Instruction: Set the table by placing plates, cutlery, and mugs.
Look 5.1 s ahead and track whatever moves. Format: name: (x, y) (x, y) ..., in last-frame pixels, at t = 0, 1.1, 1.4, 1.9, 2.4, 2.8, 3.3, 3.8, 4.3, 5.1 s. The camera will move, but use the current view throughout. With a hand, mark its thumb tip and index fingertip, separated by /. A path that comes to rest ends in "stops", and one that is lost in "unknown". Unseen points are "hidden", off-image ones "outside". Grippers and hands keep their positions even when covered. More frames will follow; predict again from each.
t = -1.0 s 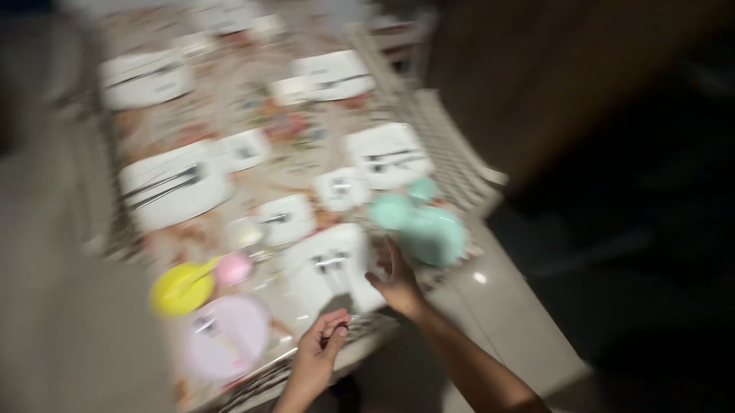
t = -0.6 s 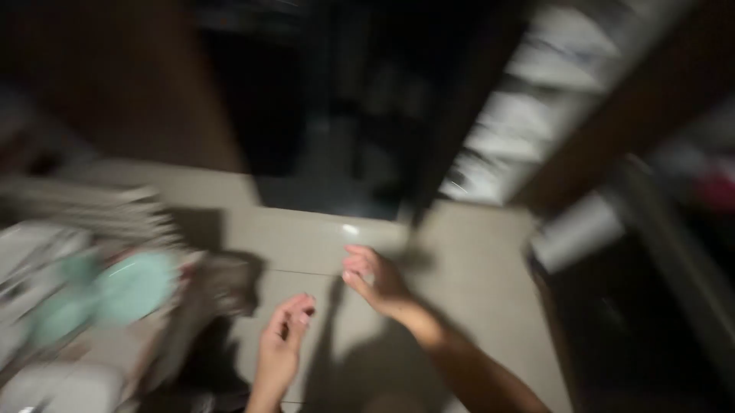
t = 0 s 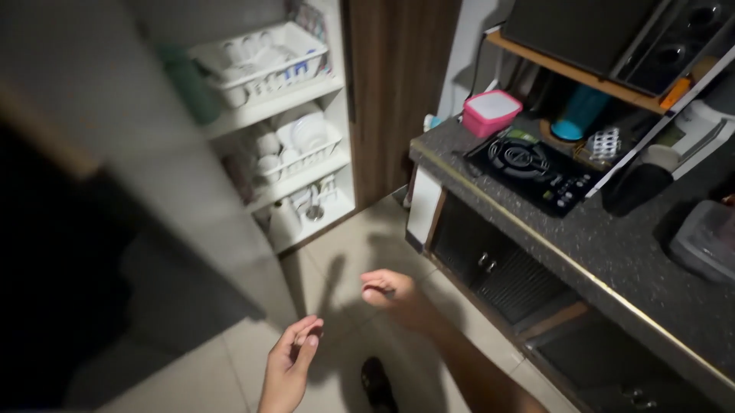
white ceramic mug: hidden outside outside outside outside outside (297, 225) outside outside outside
left hand: (315, 337)/(316, 319) (315, 4)/outside outside outside outside (265, 26)/(237, 7) (310, 213)/(274, 247) outside outside outside
right hand: (367, 294)/(363, 278) outside outside outside outside outside (316, 218)/(290, 212) outside outside outside

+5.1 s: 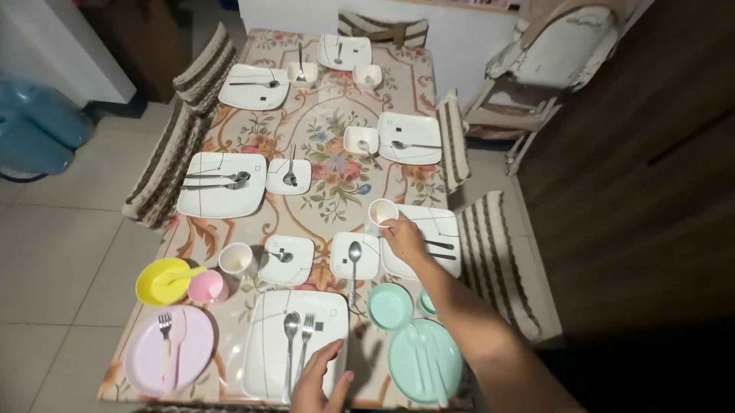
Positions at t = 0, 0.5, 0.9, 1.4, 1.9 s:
left hand: (348, 375)/(339, 341) (344, 362)/(340, 332) (410, 383)/(414, 351) outside unknown
right hand: (380, 230)/(382, 223) (374, 226)/(376, 213) (450, 312)/(466, 287) outside unknown

